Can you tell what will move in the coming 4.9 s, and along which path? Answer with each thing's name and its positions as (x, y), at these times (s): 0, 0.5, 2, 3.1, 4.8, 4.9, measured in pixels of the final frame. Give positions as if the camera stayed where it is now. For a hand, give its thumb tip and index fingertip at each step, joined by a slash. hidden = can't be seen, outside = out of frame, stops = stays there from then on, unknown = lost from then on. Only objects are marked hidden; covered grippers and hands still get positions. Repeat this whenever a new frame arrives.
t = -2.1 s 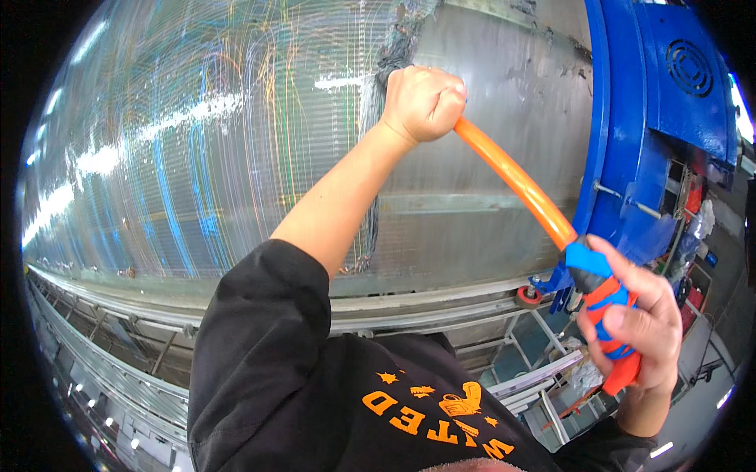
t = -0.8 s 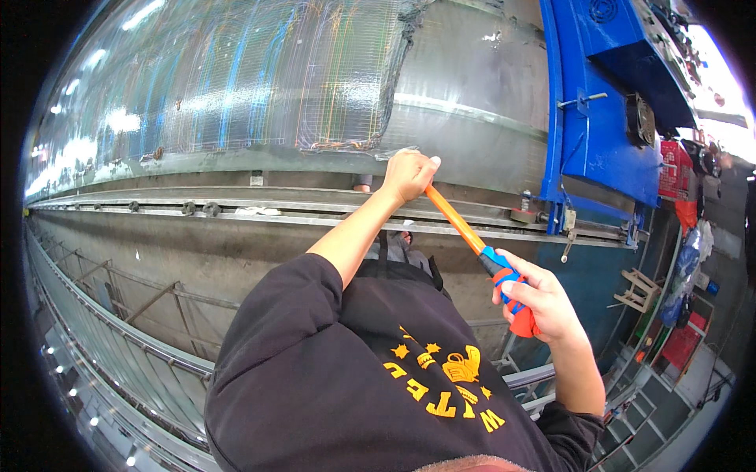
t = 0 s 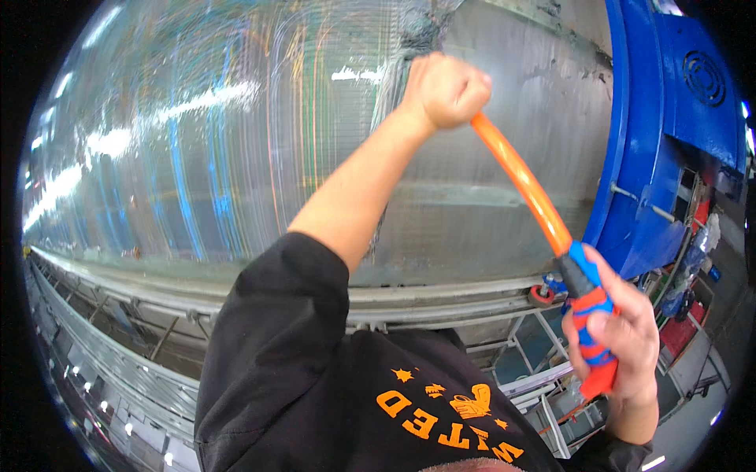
long orange scraper with red and blue taped grip: (534, 196) (534, 119) (409, 304) (532, 272) (457, 397) (458, 392)
left hand: (481, 81)/(465, 96) (511, 30)/(488, 38) (419, 239)/(412, 241) (276, 272)/(296, 273) (468, 348)/(467, 328) (470, 340)/(468, 322)
right hand: (595, 323)/(579, 256) (595, 228)/(574, 180) (406, 385)/(417, 343) (526, 362)/(538, 317) (471, 447)/(478, 414) (473, 444)/(479, 410)

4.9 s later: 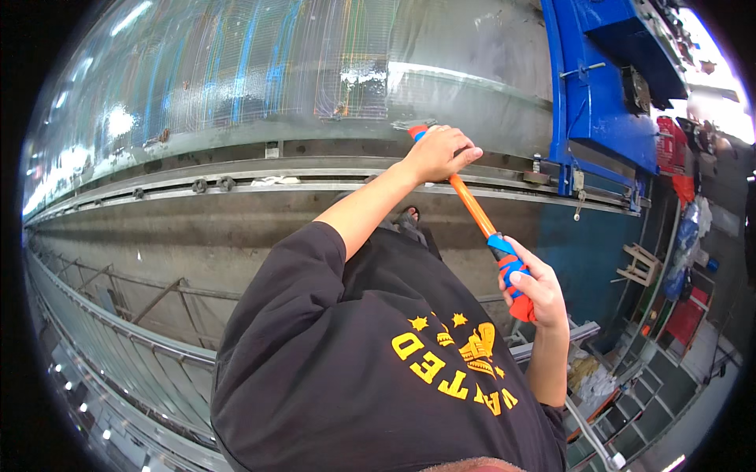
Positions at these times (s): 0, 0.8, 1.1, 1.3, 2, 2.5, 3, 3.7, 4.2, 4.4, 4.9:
long orange scraper with red and blue taped grip: (476, 212) (461, 170) (457, 105) (454, 49) (474, 18) (483, 165) (481, 48) (465, 4) (499, 35) outside (487, 12)
left hand: (472, 148)/(467, 143) (435, 120)/(424, 130) (429, 78)/(418, 85) (430, 26)/(421, 34) outside/(450, 5) (458, 114)/(446, 127) (448, 18)/(442, 34) outside (477, 11)/(466, 27) outside outside/(454, 10)
right hand: (513, 272)/(505, 236) (512, 241)/(502, 196) (524, 160)/(506, 124) (508, 78)/(499, 66) (515, 16)/(500, 22) (540, 216)/(523, 189) (529, 52)/(514, 51) outside/(493, 2) (545, 42)/(538, 43) outside (529, 2)/(521, 6)

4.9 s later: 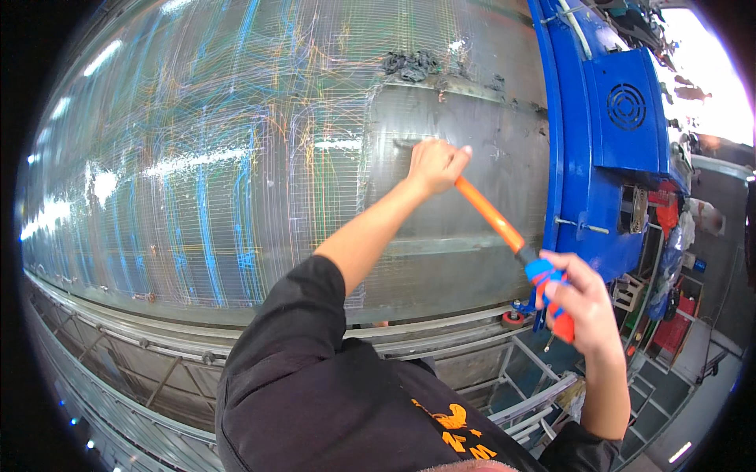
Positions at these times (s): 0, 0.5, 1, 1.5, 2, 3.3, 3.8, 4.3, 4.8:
long orange scraper with red and blue taped grip: (494, 219) (489, 185) (488, 200) (490, 142) (467, 125) (452, 382) (439, 379) (453, 247) (433, 128)
left hand: (467, 143)/(450, 161) (459, 118)/(443, 139) (463, 120)/(449, 140) (459, 92)/(447, 109) (435, 75)/(428, 96) (436, 332)/(420, 327) (414, 331)/(403, 330) (414, 191)/(407, 194) (408, 83)/(400, 85)
right hand: (548, 282)/(538, 260) (545, 236)/(534, 221) (541, 240)/(532, 223) (545, 184)/(534, 173) (530, 181)/(520, 172) (485, 437)/(483, 402) (476, 446)/(477, 407) (522, 345)/(520, 291) (480, 204)/(474, 170)

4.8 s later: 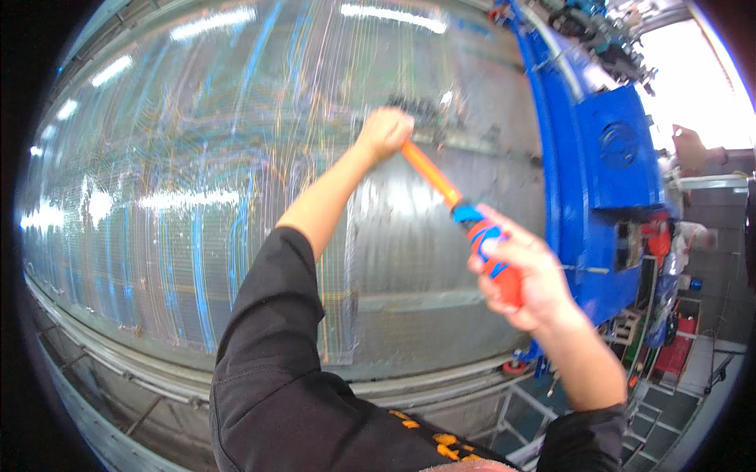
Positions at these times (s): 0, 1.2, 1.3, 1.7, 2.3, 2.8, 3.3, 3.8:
long orange scraper with red and blue taped grip: (438, 179) (464, 308) (468, 283) (470, 271) (465, 222) (464, 248) (454, 419) (436, 439)
left hand: (411, 135)/(403, 136) (430, 257)/(423, 264) (431, 238)/(424, 245) (439, 219)/(428, 228) (432, 174)/(425, 184) (445, 194)/(434, 198) (444, 365)/(418, 366) (408, 382)/(397, 384)
right hand: (490, 254)/(480, 221) (529, 370)/(509, 332) (545, 334)/(516, 305) (532, 326)/(509, 294) (528, 263)/(510, 241) (515, 306)/(498, 280) outside/(491, 440) outside/(469, 456)

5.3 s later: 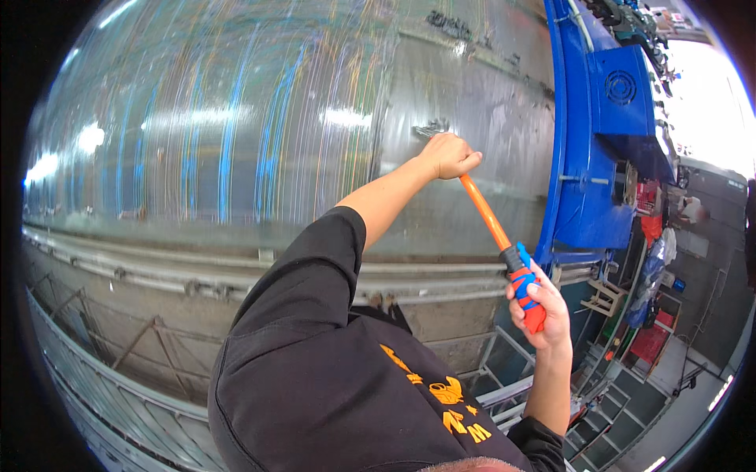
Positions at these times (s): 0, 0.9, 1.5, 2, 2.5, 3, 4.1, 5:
long orange scraper with red and blue taped grip: (489, 218) (443, 322) (469, 218) (480, 79) (466, 176) (434, 336) (460, 141) (477, 245)
left hand: (477, 156)/(458, 164) (419, 261)/(407, 263) (425, 165)/(414, 168) (433, 49)/(424, 56) (453, 126)/(437, 128) (428, 276)/(404, 279) (425, 95)/(414, 102) (471, 180)/(446, 185)
right hand: (533, 286)/(521, 255) (483, 385)/(475, 348) (533, 283)/(514, 241) (542, 87)/(518, 85) (513, 251)/(501, 216) (468, 403)/(465, 367) (518, 189)/(499, 166) (508, 337)/(519, 298)

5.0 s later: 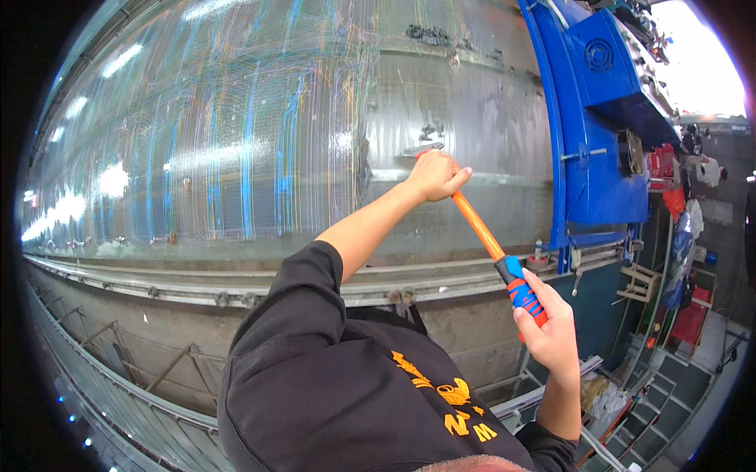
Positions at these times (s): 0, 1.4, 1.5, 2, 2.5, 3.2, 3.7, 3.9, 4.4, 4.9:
long orange scraper with red and blue taped grip: (481, 230) (429, 60) (428, 50) (440, 59) (437, 52) (487, 132) (487, 184) (481, 93) (491, 222) (503, 88)
left hand: (469, 172)/(448, 181) (435, 61)/(420, 70) (433, 57)/(418, 66) (441, 53)/(425, 63) (435, 41)/(425, 51) (492, 126)/(467, 124) (493, 171)/(476, 176) (479, 91)/(470, 96) (487, 239)/(496, 205) (413, 256)/(411, 247)
right hand: (520, 314)/(525, 273) (458, 52)/(455, 54) (455, 53)/(453, 53) (462, 45)/(462, 49) (462, 24)/(464, 30) (541, 197)/(539, 162) (529, 243)/(532, 220) (528, 111)/(527, 105) (544, 290)/(547, 269) (529, 128)/(533, 126)

